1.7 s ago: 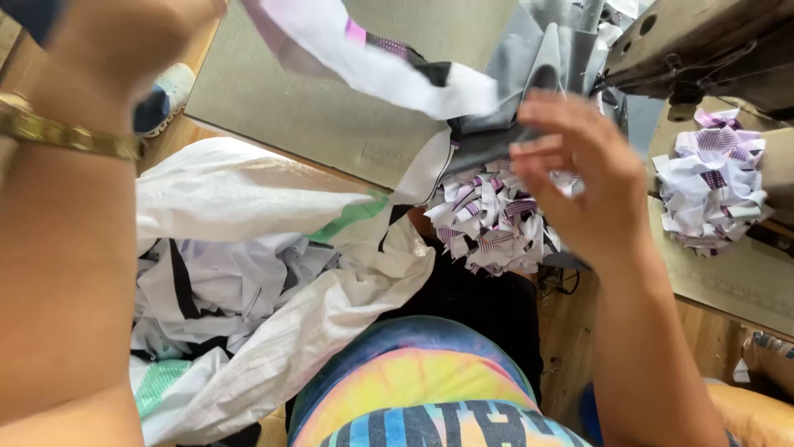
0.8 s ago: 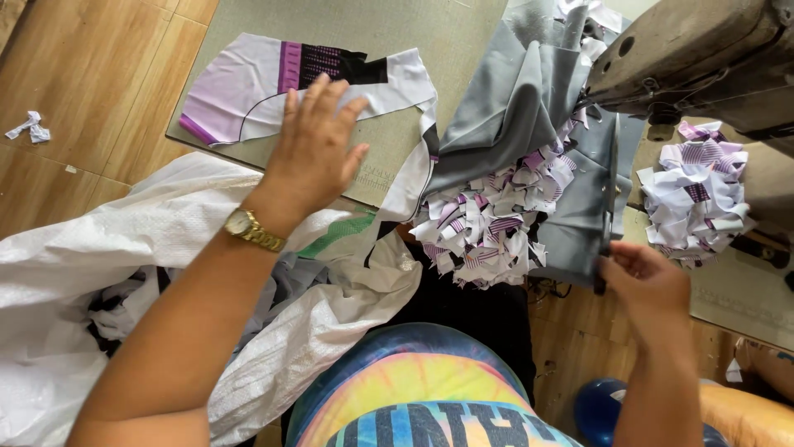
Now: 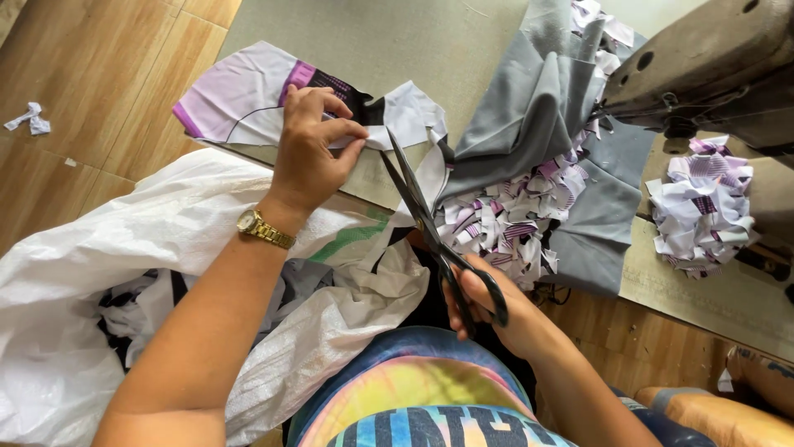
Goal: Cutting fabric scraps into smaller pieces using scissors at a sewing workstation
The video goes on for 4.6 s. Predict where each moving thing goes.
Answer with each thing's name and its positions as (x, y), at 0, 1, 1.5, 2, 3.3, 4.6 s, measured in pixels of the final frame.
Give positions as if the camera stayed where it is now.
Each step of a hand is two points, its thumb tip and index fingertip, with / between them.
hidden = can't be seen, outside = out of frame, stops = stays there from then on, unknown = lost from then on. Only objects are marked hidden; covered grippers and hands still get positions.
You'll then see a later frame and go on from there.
black scissors: (432, 236) (428, 195) (443, 218) (413, 180) (409, 138) (390, 168)
left hand: (366, 137)/(365, 136) (359, 140)/(358, 141) (352, 128)/(343, 96) (355, 138)/(343, 112) (354, 138)/(352, 114) (353, 148)/(339, 121)
right hand: (466, 275)/(453, 287) (430, 217)/(439, 232) (461, 244)/(458, 266) (416, 203)/(422, 225) (396, 155)/(413, 174) (394, 204)/(406, 228)

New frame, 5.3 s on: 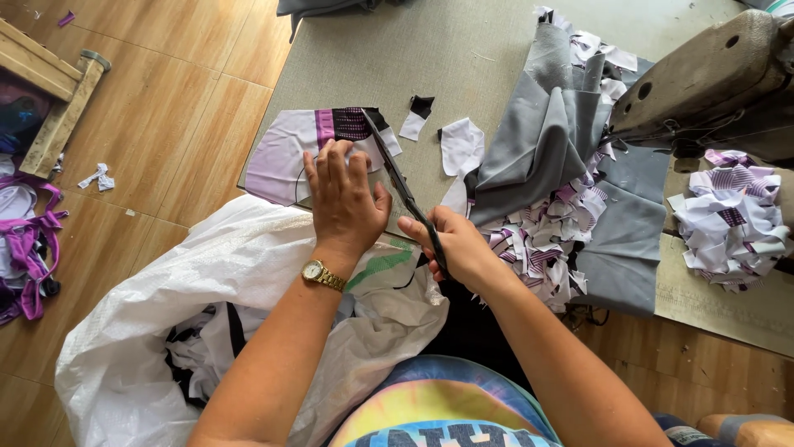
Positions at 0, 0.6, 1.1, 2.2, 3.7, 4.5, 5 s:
black scissors: (409, 201) (421, 174) (441, 235) (394, 192) (407, 219) (388, 194) (380, 173)
white, purple and black fabric piece: (301, 149) (303, 152) (308, 142) (306, 144) (318, 141) stops
left hand: (377, 189)/(366, 168) (375, 189)/(363, 158) (367, 190)/(358, 161) (369, 188)/(363, 165) (361, 194)/(350, 172) stops
right hand: (399, 223)/(419, 241) (418, 192)/(433, 214) (454, 272)/(464, 290) (386, 219)/(409, 238) (408, 256)/(427, 272) (375, 216)/(400, 236) (366, 195)/(398, 213)

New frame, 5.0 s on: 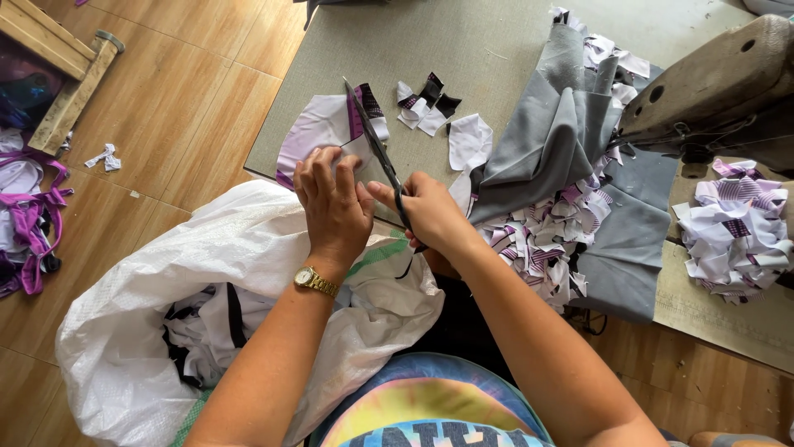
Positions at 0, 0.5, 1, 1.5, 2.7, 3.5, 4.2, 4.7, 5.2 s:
black scissors: (387, 168) (451, 223) (432, 243) (427, 217) (450, 226) (416, 215) (409, 205) (401, 192) (431, 207)
white, purple and black fabric piece: (323, 129) (340, 133) (344, 141) (351, 141) (342, 136) stops
left hand: (361, 189)/(357, 163) (363, 187)/(358, 161) (360, 176)/(342, 160) (363, 183)/(335, 137) (353, 178)/(347, 149) (373, 201)/(361, 164) (371, 202)/(368, 171) (370, 201)/(367, 172) (369, 199)/(358, 160)
right hand: (371, 189)/(402, 209) (459, 246)/(466, 270) (447, 284)/(457, 301) (432, 252)/(448, 268) (467, 255)/(467, 279) (414, 252)/(435, 267) (401, 237)/(426, 256) (391, 220)/(419, 240) (426, 231)/(444, 249)

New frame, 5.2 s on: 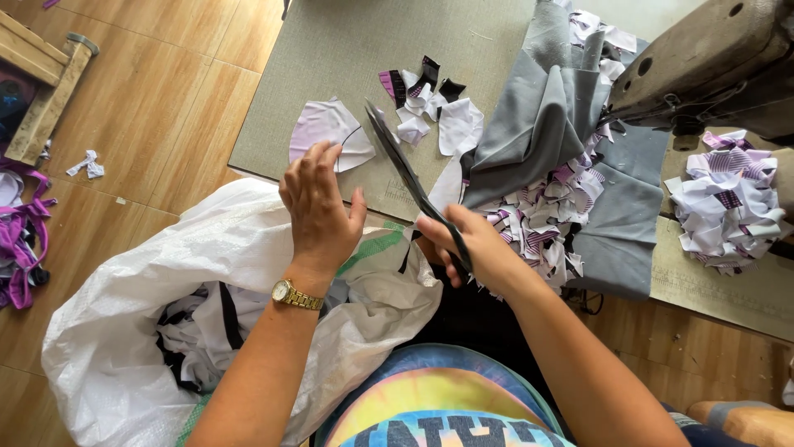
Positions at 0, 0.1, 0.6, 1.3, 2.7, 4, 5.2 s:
black scissors: (421, 199) (430, 210) (399, 216) (384, 193) (420, 228) (405, 206) (411, 241)
left hand: (357, 194)/(343, 154) (358, 194)/(342, 160) (360, 194)/(345, 164) (359, 197)/(345, 165) (350, 195)/(337, 157) (352, 199)/(349, 176) (352, 199)/(337, 160)
right hand: (416, 223)/(436, 241) (435, 246)/(452, 264) (406, 259)/(425, 271) (382, 232)/(408, 248) (431, 265)/(445, 280) (406, 234)/(427, 250) (430, 284)/(442, 295)

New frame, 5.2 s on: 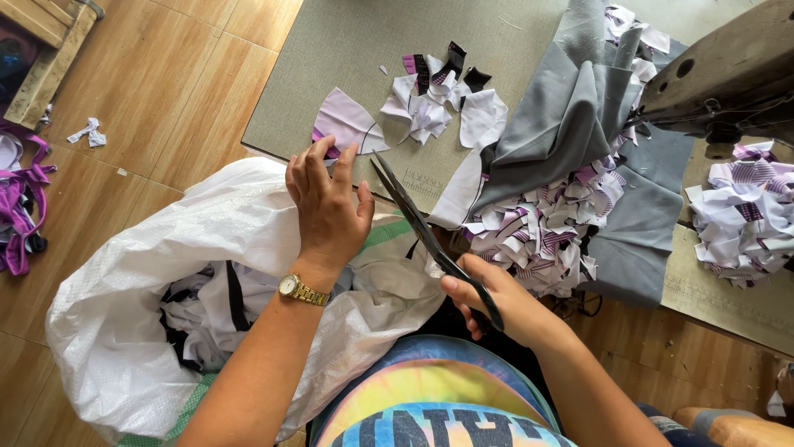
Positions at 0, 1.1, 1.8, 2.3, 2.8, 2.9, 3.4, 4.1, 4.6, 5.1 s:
black scissors: (424, 235) (403, 187) (411, 169) (422, 239) (396, 199) (395, 199) (392, 190) (461, 209) (558, 252) (599, 262)
white, purple and black fabric piece: (345, 124) (347, 123) (352, 128) (352, 128) (352, 128) (352, 128) (349, 126) (364, 108) hidden hidden
bunch of small fabric cuttings: (431, 93) (431, 93) (431, 93) (431, 93) (431, 93) (431, 93) (431, 93) (431, 93) (450, 61) (432, 66)
left hand: (365, 187)/(352, 146) (362, 187)/(361, 158) (362, 185)/(364, 156) (360, 184)/(349, 151) (364, 187)/(351, 155) (364, 188)/(351, 155) (363, 187)/(351, 157) (396, 167)/(370, 118) (449, 87)/(439, 66) (420, 83)/(436, 70)
right hand: (442, 280)/(451, 292) (409, 230)/(433, 244) (405, 202)/(429, 216) (440, 280)/(458, 290) (401, 248)/(423, 258) (401, 248)/(425, 258) (395, 233)/(424, 246) (480, 254)/(483, 276) (586, 311)/(568, 326) (623, 320)/(614, 344)

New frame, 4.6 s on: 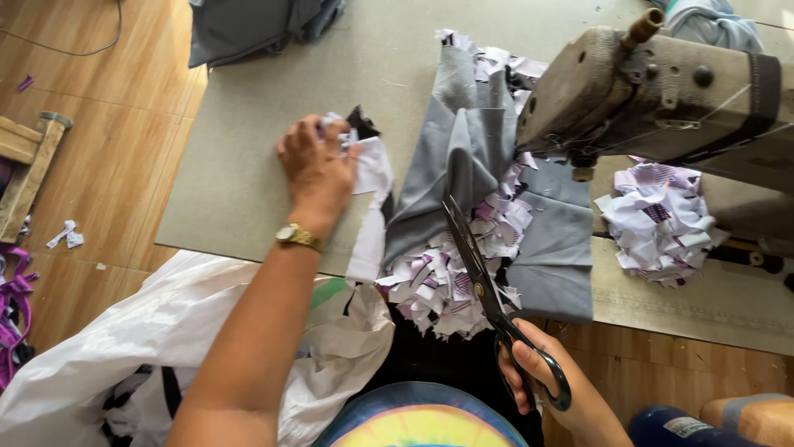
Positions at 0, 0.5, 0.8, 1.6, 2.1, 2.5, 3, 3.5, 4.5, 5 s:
black scissors: (481, 286) (524, 288) (567, 304) (572, 327) (571, 309) (578, 299) (560, 309) (510, 284) (523, 274) (556, 267)
white fabric strip with black edge: (372, 217) (372, 217) (372, 217) (372, 217) (340, 220) (320, 186) (327, 146) (281, 179) (292, 184) (257, 210)
bunch of small fabric cuttings: (340, 129) (330, 133) (275, 146) (686, 196) hidden hidden hidden hidden hidden hidden
left hand: (355, 147)/(342, 130) (331, 147)/(343, 132) (277, 146)/(270, 145) (629, 251)/(623, 238) (325, 179)/(321, 178) (343, 117)/(330, 90) (295, 119)/(298, 102) (276, 189)/(287, 170) (267, 190)/(274, 182) (223, 252)/(237, 222)
right hand: (512, 342)/(507, 358) (553, 344)/(556, 368) (589, 355)/(589, 378) (566, 351)/(579, 368) (572, 354)/(587, 374) (575, 346)/(589, 363) (563, 371)/(578, 380) (521, 351)/(536, 352) (535, 346)/(551, 349) (564, 322)/(578, 320)

